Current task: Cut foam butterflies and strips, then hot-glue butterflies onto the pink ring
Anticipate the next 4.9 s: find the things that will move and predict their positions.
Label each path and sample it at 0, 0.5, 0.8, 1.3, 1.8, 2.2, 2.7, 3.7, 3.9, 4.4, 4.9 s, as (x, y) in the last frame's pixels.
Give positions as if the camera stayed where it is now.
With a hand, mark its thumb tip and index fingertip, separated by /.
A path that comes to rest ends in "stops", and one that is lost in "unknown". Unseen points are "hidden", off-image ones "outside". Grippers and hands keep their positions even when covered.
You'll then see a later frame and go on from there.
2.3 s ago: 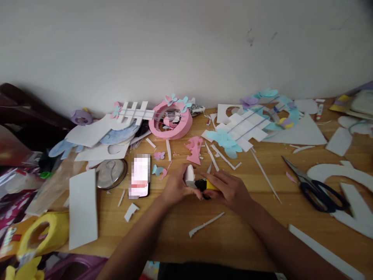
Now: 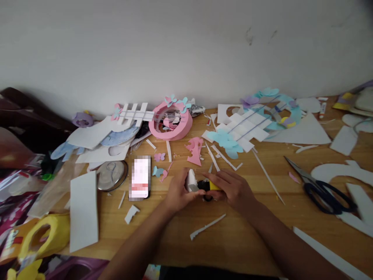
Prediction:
yellow and black utility knife: (210, 186) (210, 183) (209, 183) (209, 183) (210, 184) (208, 182) (221, 175) (214, 174) (215, 174) (215, 175) (217, 184)
small white foam rectangle: (192, 180) (191, 179) (192, 179) (192, 179) (193, 182) (190, 180) (197, 179) (202, 183) (203, 184) (201, 183) (183, 172)
left hand: (206, 192)/(193, 179) (205, 188)/(192, 179) (206, 188)/(193, 179) (205, 187)/(192, 181) (206, 187)/(193, 184) (203, 187)/(191, 179) (205, 188)/(197, 171) (208, 194)/(209, 172) (207, 193)/(208, 171) (207, 194)/(209, 171) (187, 165)/(192, 164)
right hand: (207, 191)/(202, 172) (206, 188)/(201, 169) (206, 190)/(201, 171) (207, 190)/(201, 172) (207, 191)/(201, 173) (204, 188)/(200, 173) (210, 180)/(213, 179) (207, 182)/(208, 183) (207, 181)/(210, 186) (207, 178)/(211, 187) (208, 191)/(210, 194)

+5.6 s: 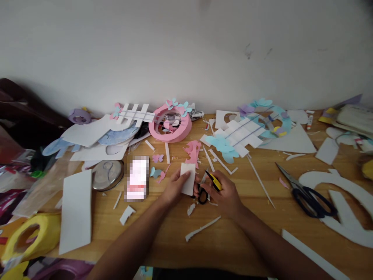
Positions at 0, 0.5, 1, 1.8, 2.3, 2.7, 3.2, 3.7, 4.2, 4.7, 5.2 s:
yellow and black utility knife: (214, 181) (216, 179) (211, 174) (207, 176) (206, 175) (208, 173) (207, 170) (206, 175) (216, 168) (213, 175) (213, 175)
small white foam rectangle: (187, 179) (186, 174) (186, 173) (188, 171) (188, 170) (187, 170) (169, 164) (186, 172) (200, 188) (199, 190) (185, 167)
left hand: (192, 172)/(195, 176) (189, 170)/(191, 169) (187, 169)/(189, 170) (191, 171)/(194, 178) (192, 173)/(194, 180) (189, 172)/(194, 179) (168, 164)/(171, 166) (189, 171)/(188, 178) (203, 188)/(203, 194) (203, 190)/(205, 193) (187, 169)/(187, 171)
right hand: (204, 184)/(206, 180) (208, 179)/(208, 182) (210, 178)/(207, 171) (210, 180)/(204, 169) (214, 178)/(205, 169) (214, 177)/(206, 168) (217, 174)/(211, 164) (213, 178)/(206, 168) (208, 178)/(208, 177) (207, 178)/(208, 183) (214, 180)/(208, 173)

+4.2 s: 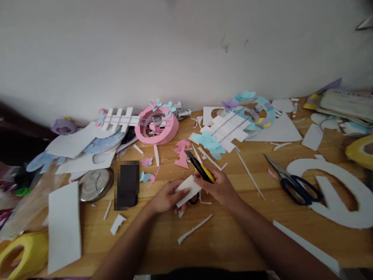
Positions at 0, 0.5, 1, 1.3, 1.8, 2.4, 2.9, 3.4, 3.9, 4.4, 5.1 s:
yellow and black utility knife: (202, 169) (200, 176) (199, 176) (192, 181) (193, 183) (194, 183) (196, 179) (198, 178) (198, 179) (199, 175) (195, 179)
small white foam rectangle: (188, 191) (187, 193) (172, 171) (174, 173) (176, 176) (174, 176) (173, 170) (171, 171) (172, 173) (172, 175) (168, 172)
left hand: (190, 191)/(191, 197) (189, 194)/(193, 195) (174, 172)/(176, 174) (175, 176)/(180, 174) (177, 180)/(176, 187) (175, 179)/(176, 184) (174, 178)/(172, 160) (169, 175)/(174, 166) (170, 176)/(172, 165) (172, 177)/(171, 170) (166, 174)/(165, 171)
right hand: (194, 180)/(195, 178) (193, 180)/(196, 185) (200, 181)/(194, 175) (194, 187)/(190, 175) (193, 188)/(188, 180) (194, 188)/(189, 179) (197, 184)/(193, 173) (198, 183)/(195, 173) (198, 183)/(196, 172) (200, 180)/(198, 170) (197, 184)/(192, 173)

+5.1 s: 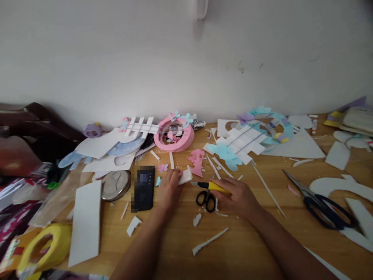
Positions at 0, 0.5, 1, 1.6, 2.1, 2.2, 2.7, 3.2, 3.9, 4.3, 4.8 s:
yellow and black utility knife: (212, 186) (212, 185) (212, 185) (215, 181) (213, 180) (221, 177) (220, 214) outside outside (305, 234) outside
small white foam rectangle: (185, 177) (187, 178) (188, 180) (190, 182) (192, 182) (190, 183) (200, 216) outside outside outside (227, 253)
left hand: (183, 178)/(183, 176) (184, 180)/(185, 177) (187, 183)/(188, 178) (188, 185)/(190, 170) (190, 186)/(194, 174) (193, 185)/(198, 178) (211, 222)/(212, 223) outside outside outside (220, 240)/(237, 240)
right hand: (214, 190)/(209, 179) (213, 190)/(208, 178) (214, 190)/(208, 179) (215, 185)/(211, 177) (213, 183)/(212, 175) (216, 182)/(215, 173) (213, 236)/(211, 218) outside outside (306, 243)/(295, 227) outside/(366, 260)

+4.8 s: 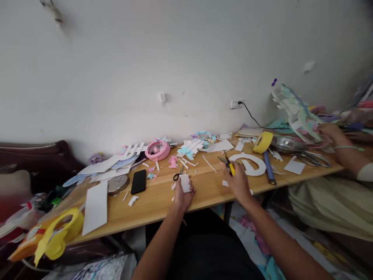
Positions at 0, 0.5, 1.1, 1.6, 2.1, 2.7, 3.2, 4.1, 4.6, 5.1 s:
yellow and black utility knife: (230, 166) (192, 189) (192, 194) (191, 196) (192, 197) (195, 199) (198, 199) (200, 199) (199, 200) (199, 202)
small white foam rectangle: (185, 184) (183, 184) (184, 187) (183, 189) (185, 190) stops
left hand: (181, 176)/(189, 176) (179, 177)/(189, 178) (179, 179)/(190, 177) (177, 180)/(187, 179) (179, 179)/(188, 181) (174, 179)/(189, 180) (178, 179)/(191, 183) stops
right hand: (223, 169)/(227, 163) (190, 196)/(190, 185) (191, 200)/(190, 187) (190, 202)/(189, 189) (191, 202)/(190, 192) (194, 205)/(193, 194) (195, 202)/(194, 192) (197, 202)/(194, 193) unknown

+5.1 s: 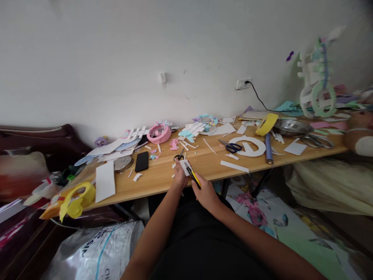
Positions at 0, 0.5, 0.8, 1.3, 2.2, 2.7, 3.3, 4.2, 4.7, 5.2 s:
yellow and black utility knife: (195, 177) (196, 181) (196, 183) (197, 184) (198, 187) (205, 191) (204, 192) (203, 193) (203, 189) (193, 175)
left hand: (175, 158)/(188, 162) (174, 158)/(188, 161) (174, 158)/(187, 161) (173, 158)/(186, 161) (172, 158)/(184, 160) (170, 159)/(180, 158) (176, 157)/(184, 156) (175, 157)/(185, 162) (174, 157)/(189, 160) (179, 156)/(191, 158)
right hand: (194, 181)/(190, 172) (195, 185)/(192, 176) (196, 187)/(193, 177) (196, 188)/(194, 178) (197, 191)/(195, 181) (205, 196)/(201, 184) (203, 197)/(199, 186) (202, 197)/(198, 187) (201, 192)/(197, 181) (193, 178)/(190, 164)

